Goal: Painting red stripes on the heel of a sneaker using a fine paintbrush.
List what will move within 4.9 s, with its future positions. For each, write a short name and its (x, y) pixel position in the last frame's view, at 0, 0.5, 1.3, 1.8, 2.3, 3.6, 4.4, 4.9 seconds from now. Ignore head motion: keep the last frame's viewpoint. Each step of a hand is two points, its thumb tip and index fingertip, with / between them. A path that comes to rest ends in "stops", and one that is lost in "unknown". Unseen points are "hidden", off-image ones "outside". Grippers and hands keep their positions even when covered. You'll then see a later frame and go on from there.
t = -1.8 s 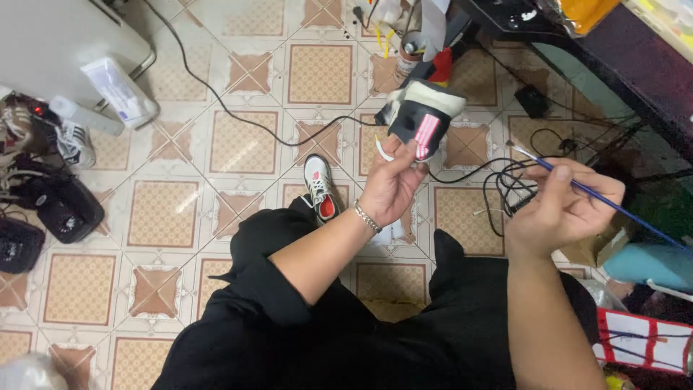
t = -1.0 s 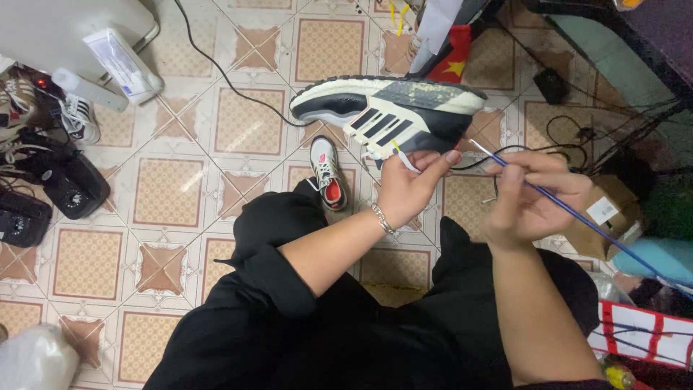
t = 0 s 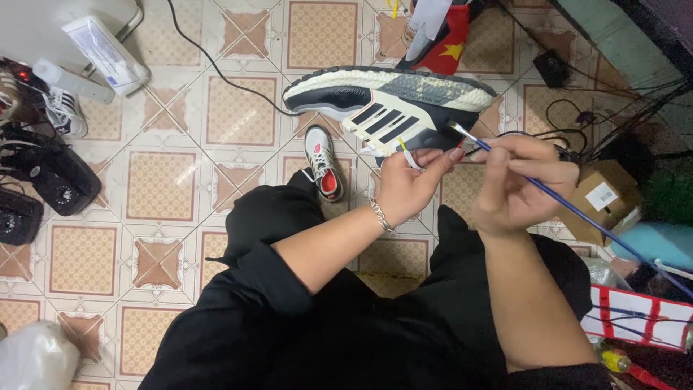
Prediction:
fine blue paintbrush: (568, 206) (569, 209) (562, 209) (559, 207) (557, 206) (560, 210) (566, 210) (552, 205)
left hand: (454, 157)/(452, 163) (456, 158)/(450, 165) (454, 160)/(455, 159) (455, 162)/(453, 161) (453, 164)/(452, 160) (454, 158)/(448, 164) (447, 151)/(441, 142) (445, 152)/(440, 142)
right hand: (497, 154)/(526, 162) (504, 153)/(527, 166) (493, 153)/(519, 165) (487, 150)/(517, 162) (488, 152)/(518, 163) (495, 155)/(517, 166) (497, 136)/(496, 161) (471, 137)/(482, 162)

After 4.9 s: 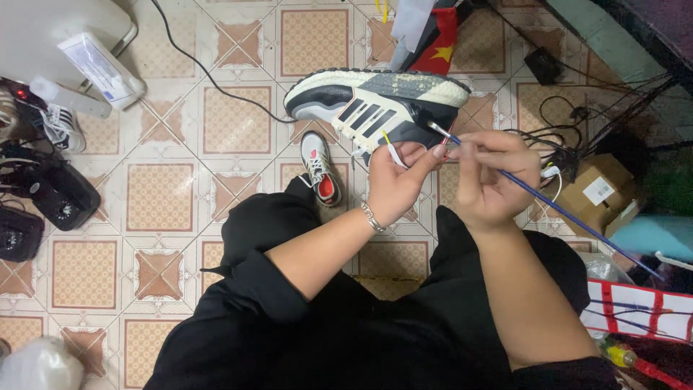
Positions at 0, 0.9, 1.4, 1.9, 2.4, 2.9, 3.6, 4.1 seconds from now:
fine blue paintbrush: (545, 200) (544, 198) (556, 201) (558, 196) (569, 199) outside outside outside
left hand: (438, 150)/(434, 141) (440, 148)/(433, 138) (438, 148)/(432, 139) (435, 147)/(427, 139) (430, 150)/(419, 139) (408, 160)/(393, 154) (422, 168)/(408, 161) (429, 174)/(411, 175)
right hand: (463, 135)/(474, 159) (463, 132)/(475, 159) (473, 135)/(480, 162) (477, 130)/(484, 156) (489, 132)/(497, 156) outside outside outside

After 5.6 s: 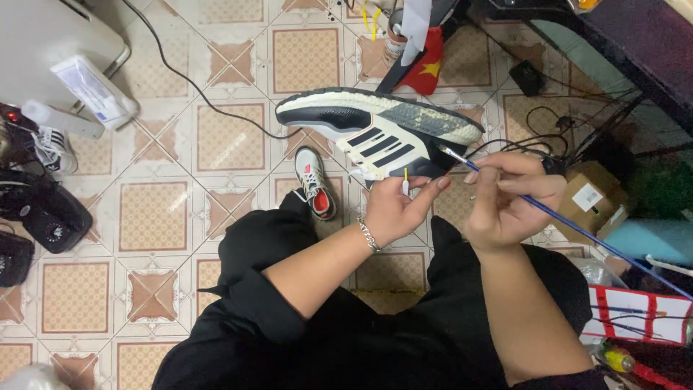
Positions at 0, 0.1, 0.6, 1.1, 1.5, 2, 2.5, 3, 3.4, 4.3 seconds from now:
fine blue paintbrush: (563, 219) (560, 218) (558, 218) (557, 217) (558, 214) (549, 215) (554, 217) (555, 201) (556, 205) (555, 218)
right hand: (485, 157)/(488, 172) (486, 157)/(486, 174) (479, 156)/(479, 172) (479, 165)/(508, 180) (485, 165)/(510, 178) (475, 168)/(505, 181) (480, 167)/(509, 181) (476, 151)/(490, 173) (479, 161)/(511, 173) (476, 164)/(504, 176)

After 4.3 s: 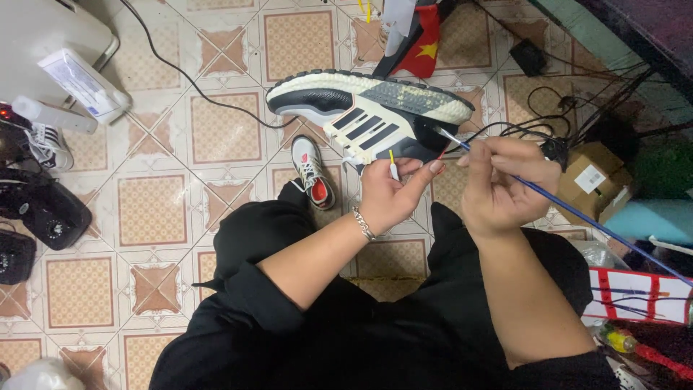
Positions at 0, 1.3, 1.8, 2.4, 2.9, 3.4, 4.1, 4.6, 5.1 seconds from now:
black and white sneaker with red heel stripes: (370, 114) (370, 113) (370, 112) (371, 112) (371, 112) (374, 112) (406, 120) (414, 164) (404, 169)
fine blue paintbrush: (560, 203) (562, 196) (569, 179) (558, 181) (564, 186) (570, 184) outside outside outside
left hand: (434, 168)/(419, 159) (432, 166)/(418, 179) (427, 165)/(425, 163) (425, 159)/(417, 145) (427, 159)/(419, 143) (422, 160)/(415, 141) (414, 158)/(402, 145) (391, 162)/(403, 166) (379, 157)/(388, 153)
right hand: (478, 148)/(507, 160) (481, 145)/(514, 159) (490, 134)/(517, 146) (462, 128)/(485, 152) (472, 134)/(486, 160) (484, 126)/(498, 150) outside outside outside

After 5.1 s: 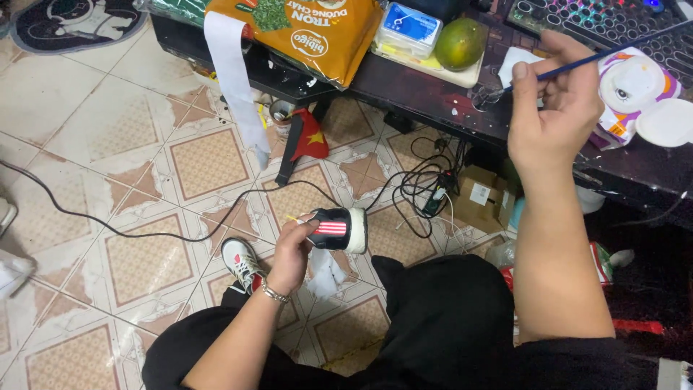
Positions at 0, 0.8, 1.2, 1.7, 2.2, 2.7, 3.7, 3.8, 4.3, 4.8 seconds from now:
black and white sneaker with red heel stripes: (334, 230) (326, 225) (319, 215) (318, 216) (315, 226) stops
fine blue paintbrush: (590, 60) (428, 203) (426, 233) (419, 227) (412, 215) (412, 216) (412, 234) (415, 234) (415, 244) (416, 244)
left hand: (308, 226)/(315, 220) (307, 204)/(315, 212) (294, 194)/(306, 204) (295, 197)/(304, 210) (296, 211)/(309, 219) (296, 213)/(311, 217) (299, 209)/(314, 211) stops
right hand: (521, 68)/(549, 38) (385, 206)/(404, 203) (371, 219)/(395, 222) (372, 214)/(393, 216) (371, 215)/(395, 211) (369, 216)/(390, 213) (363, 228)/(386, 226) (367, 226)/(390, 226) (360, 237)/(381, 235) (360, 235)/(382, 234)

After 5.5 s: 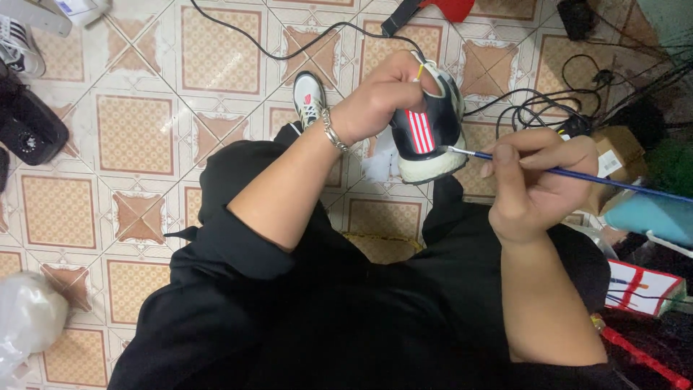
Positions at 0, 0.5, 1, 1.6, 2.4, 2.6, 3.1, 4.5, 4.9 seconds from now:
fine blue paintbrush: (570, 173) (565, 178) (563, 174) (562, 174) (561, 177) (559, 180) (561, 185) (572, 182) (560, 189)
left hand: (417, 99)/(437, 108) (422, 105)/(429, 122) (423, 115)/(429, 132) (424, 118)/(432, 132) (420, 115)/(420, 131) (418, 115)/(424, 130) (418, 115)/(428, 129) (411, 110)/(429, 119) (412, 113)/(426, 127)
right hand: (503, 150)/(539, 161) (497, 157)/(534, 165) (492, 153)/(527, 162) (495, 149)/(532, 161) (496, 151)/(530, 163) (491, 154)/(529, 164) (494, 157)/(527, 170) (505, 156)/(538, 167) (489, 161)/(524, 172)

